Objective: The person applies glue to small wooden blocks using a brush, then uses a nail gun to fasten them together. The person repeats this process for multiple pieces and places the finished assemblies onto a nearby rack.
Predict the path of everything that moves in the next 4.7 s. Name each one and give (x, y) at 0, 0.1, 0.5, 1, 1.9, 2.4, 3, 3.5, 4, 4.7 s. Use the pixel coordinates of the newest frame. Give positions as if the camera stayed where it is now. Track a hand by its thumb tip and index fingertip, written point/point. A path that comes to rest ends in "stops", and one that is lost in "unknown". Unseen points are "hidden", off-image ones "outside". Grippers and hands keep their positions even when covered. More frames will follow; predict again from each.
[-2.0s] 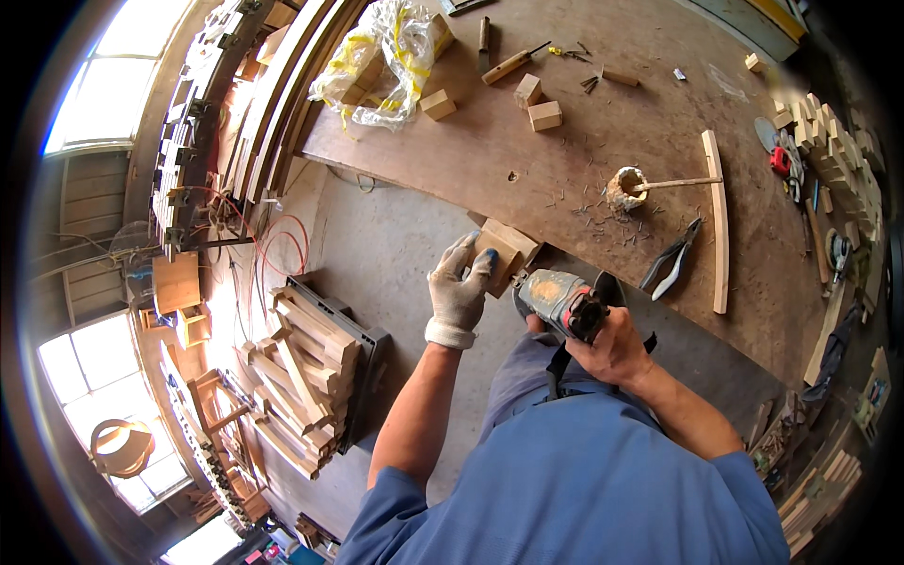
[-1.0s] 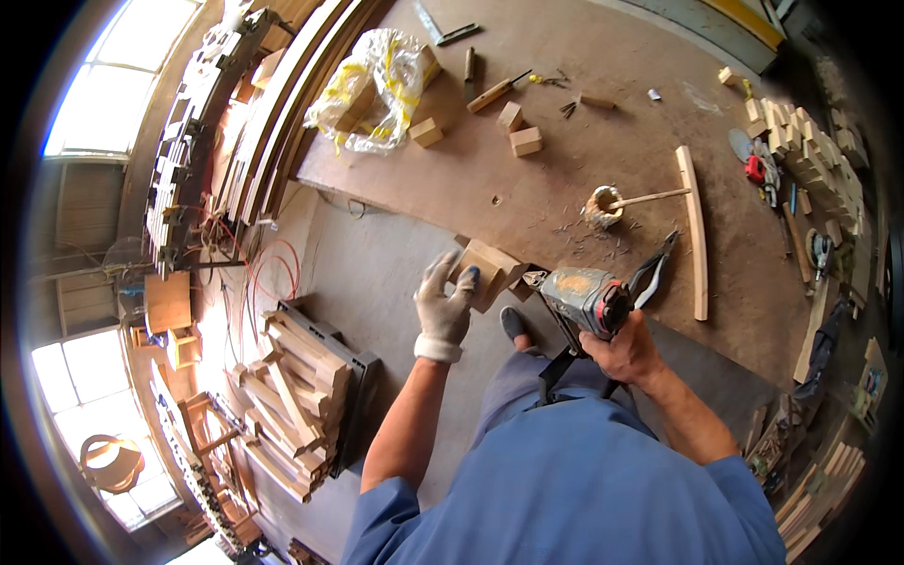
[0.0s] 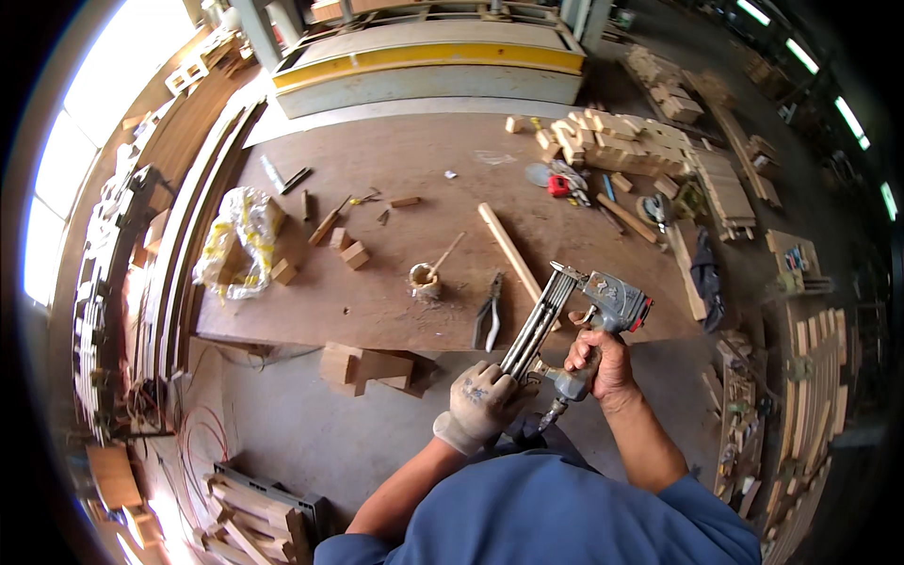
grey pneumatic nail gun: (582, 328) (597, 335) (644, 334) (625, 295) (609, 282) stops
left hand: (531, 394)/(507, 396) (535, 407)/(511, 405) (563, 383)/(552, 368) (588, 343)/(571, 338) (562, 332)/(552, 319) (591, 348)/(583, 336) (595, 358)/(585, 345) (597, 357)/(587, 345) (599, 354)/(590, 342) (613, 334)/(607, 315)
right hand: (588, 334)/(572, 318) (604, 341)/(591, 326) (659, 339)/(651, 325) (640, 298)/(638, 298) (698, 226)/(698, 232) (675, 210)/(673, 211) (671, 213)/(670, 216) (676, 213)/(678, 216) (684, 206)/(686, 208) (674, 225)/(674, 227)

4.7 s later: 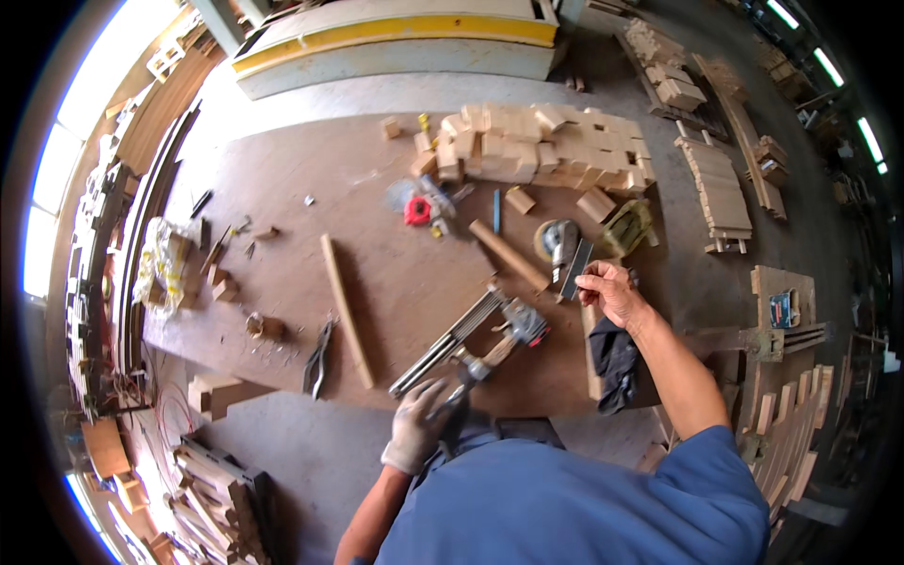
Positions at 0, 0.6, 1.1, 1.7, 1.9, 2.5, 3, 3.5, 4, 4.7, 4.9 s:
grey pneumatic nail gun: (490, 336) (490, 336) (490, 336) (490, 336) (490, 336) (496, 338) (431, 331) (357, 334) (280, 420) (245, 425) (247, 424)
strip of nails: (576, 268) (494, 318) (493, 307) (492, 304) hidden hidden hidden hidden hidden hidden hidden
left hand: (449, 409)/(445, 387) (426, 461)/(441, 457) (425, 467)/(437, 455) (425, 468)/(438, 456) (424, 467)/(439, 455) (410, 426)/(414, 414) (332, 373)/(346, 357) (287, 340)/(324, 315) (251, 435)/(252, 424) (207, 384)/(208, 374) (213, 383)/(216, 374)
right hand: (581, 275)/(584, 277) (494, 320)/(499, 326) (492, 308)/(492, 313) (491, 306)/(491, 313) (497, 317)/(501, 327) (503, 339)/(505, 341) (447, 328)/(450, 333) (383, 351)/(384, 350) (310, 438)/(311, 431) (266, 446)/(263, 430) (265, 447)/(266, 436)

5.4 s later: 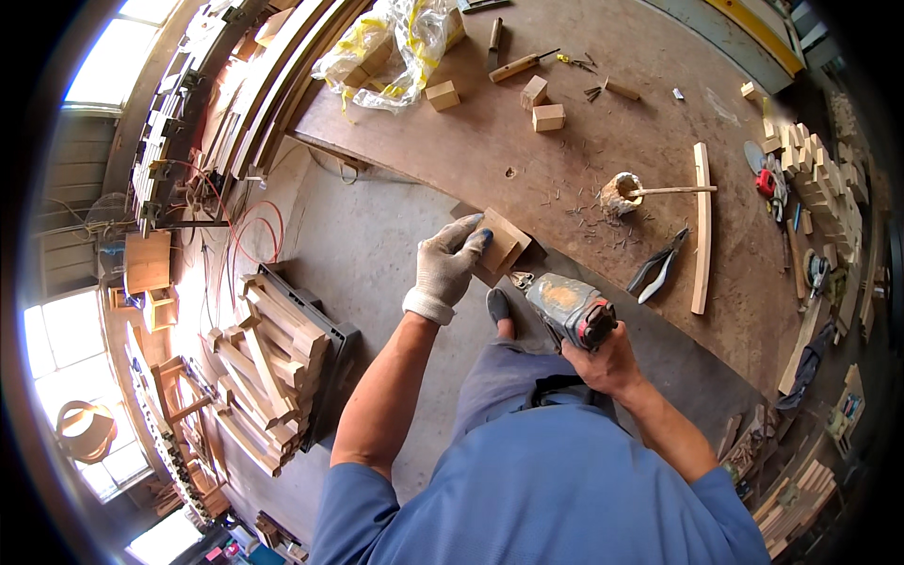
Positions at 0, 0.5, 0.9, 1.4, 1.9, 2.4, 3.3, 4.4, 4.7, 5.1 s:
grey pneumatic nail gun: (568, 308) (558, 307) (557, 306) (555, 305) (557, 308) (675, 292) (731, 293) (734, 304) stops
wooden leg with blocks attached: (499, 246) (500, 246) (501, 246) (501, 246) (501, 247) (495, 249) (499, 248) (512, 244) stops
left hand: (482, 235)/(478, 219) (483, 235)/(479, 221) (485, 236)/(480, 220) (486, 236)/(480, 220) (483, 236)/(479, 221) (475, 235)/(470, 221) (479, 251)/(459, 221) (504, 266)/(470, 238) (508, 266)/(479, 243) (494, 255)/(475, 230)
right hand: (566, 346)/(566, 323) (555, 342)/(565, 333) (555, 339)/(566, 334) (553, 339)/(564, 330) (555, 339)/(564, 332) (658, 318)/(662, 304) (716, 305)/(739, 285) (515, 280)/(530, 218) (521, 276)/(534, 217) (511, 273)/(536, 218)

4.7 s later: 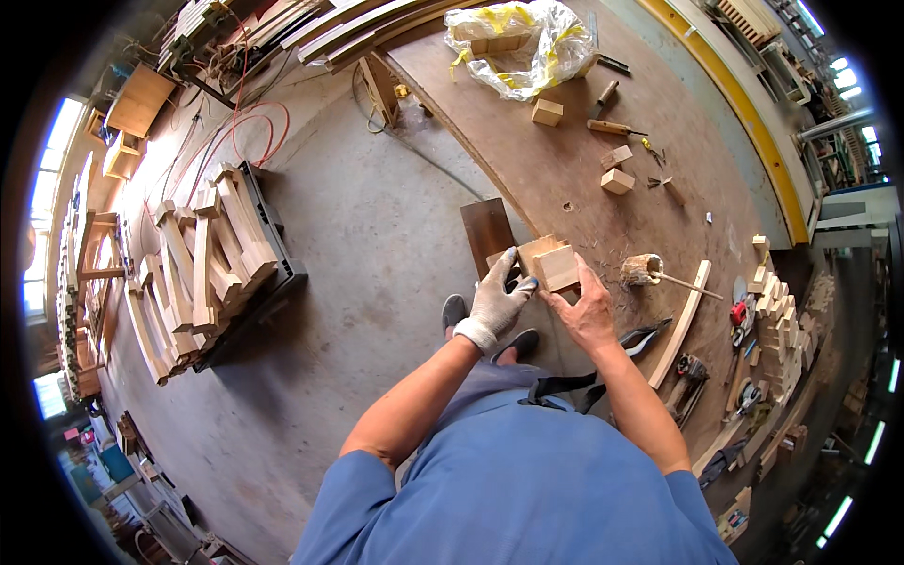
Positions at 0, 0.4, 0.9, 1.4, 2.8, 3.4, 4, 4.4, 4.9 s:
grey pneumatic nail gun: (684, 387) (684, 387) (684, 387) (679, 386) (618, 342) (596, 322) (599, 315) stops
wooden leg with blocks attached: (547, 264) (545, 261) (529, 260) (524, 258) (546, 264) (534, 264) stops
left hand: (533, 281)/(512, 249) (526, 266)/(516, 237) (522, 233)/(517, 218) (509, 227)/(509, 218) (559, 226)/(553, 193) (545, 239)/(523, 208) stops
right hand: (544, 295)/(577, 253) (535, 289)/(576, 254) (556, 318)/(572, 293) (668, 385)/(686, 382) (593, 365)/(598, 347) (575, 353)/(582, 341) (575, 343)/(585, 334) (576, 342)/(584, 335) (582, 349)/(587, 331)

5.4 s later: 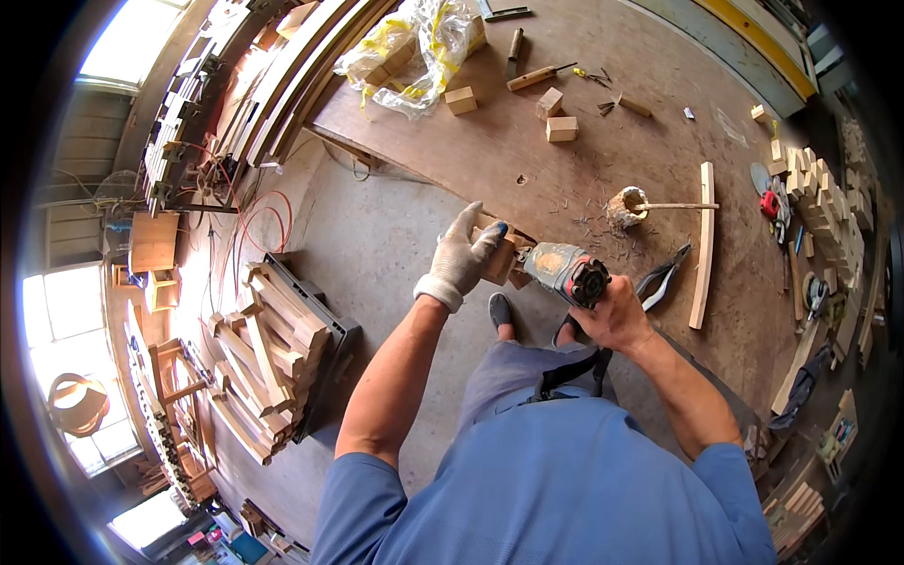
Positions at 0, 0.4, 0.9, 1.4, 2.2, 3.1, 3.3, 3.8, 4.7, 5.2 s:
grey pneumatic nail gun: (565, 273) (565, 272) (637, 297) (747, 318) (741, 328) stops
wooden leg with blocks attached: (501, 254) (501, 254) (505, 253) (499, 254) (536, 280) (559, 284) (560, 284) (530, 285) (485, 296) (452, 232)
left hand: (500, 228)/(477, 206) (499, 228)/(476, 207) (497, 227)/(475, 206) (479, 221)/(470, 204) (517, 254)/(516, 236) (548, 305)/(545, 292) (550, 306)/(545, 292) (502, 283)/(534, 275) (382, 253)/(394, 247) (490, 274)/(451, 259)
right hand: (575, 308)/(575, 288) (575, 306)/(576, 287) (633, 323)/(637, 306) (737, 328)/(750, 315) (541, 322)/(556, 244) (586, 330)/(603, 260) (585, 334)/(604, 260) (535, 323)/(549, 258) (629, 378)/(660, 318) (509, 249)/(520, 219)

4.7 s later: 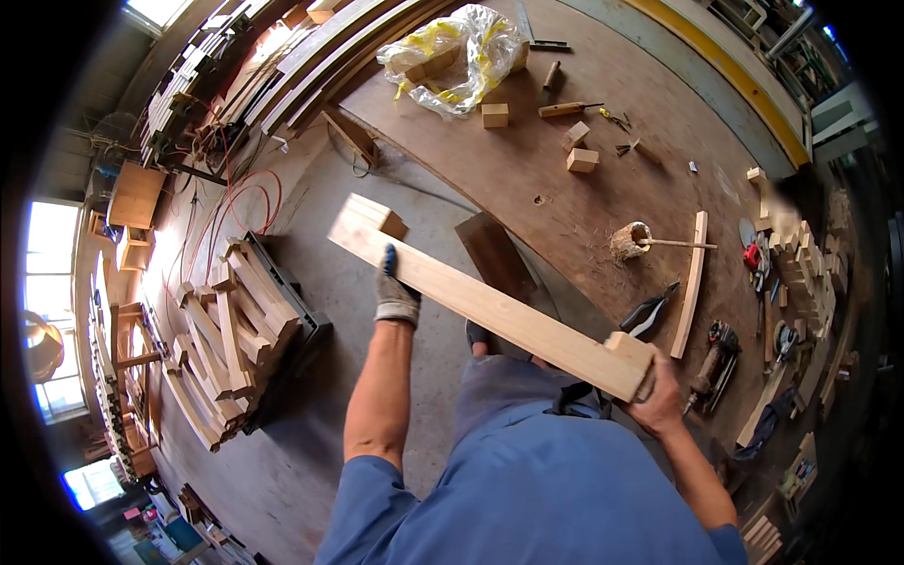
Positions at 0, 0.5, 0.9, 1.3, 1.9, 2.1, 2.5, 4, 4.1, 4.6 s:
wooden leg with blocks attached: (487, 304) (468, 236) (486, 270) (489, 306) (494, 259) (491, 259) (489, 257) (523, 256) stops
long thin wooden stick: (692, 285) (692, 285) (692, 285) (692, 285) (692, 285) (692, 285) (684, 287) (574, 288) (575, 288) (586, 310)
left hand: (387, 246)/(398, 244) (501, 282)/(464, 261) (510, 326)/(482, 290) (455, 291)/(469, 270) (464, 263)/(467, 249) (458, 260)/(466, 248) (466, 257)/(454, 240) (509, 220)/(506, 217) stops
right hand: (617, 396)/(651, 342) (543, 255)/(541, 234) (513, 259)/(511, 256) (506, 293)/(509, 269) (570, 264)/(568, 265) (614, 293)/(618, 291) (677, 300)/(686, 300) (564, 282)/(565, 250) (564, 281)/(565, 249) (579, 316)/(581, 280)

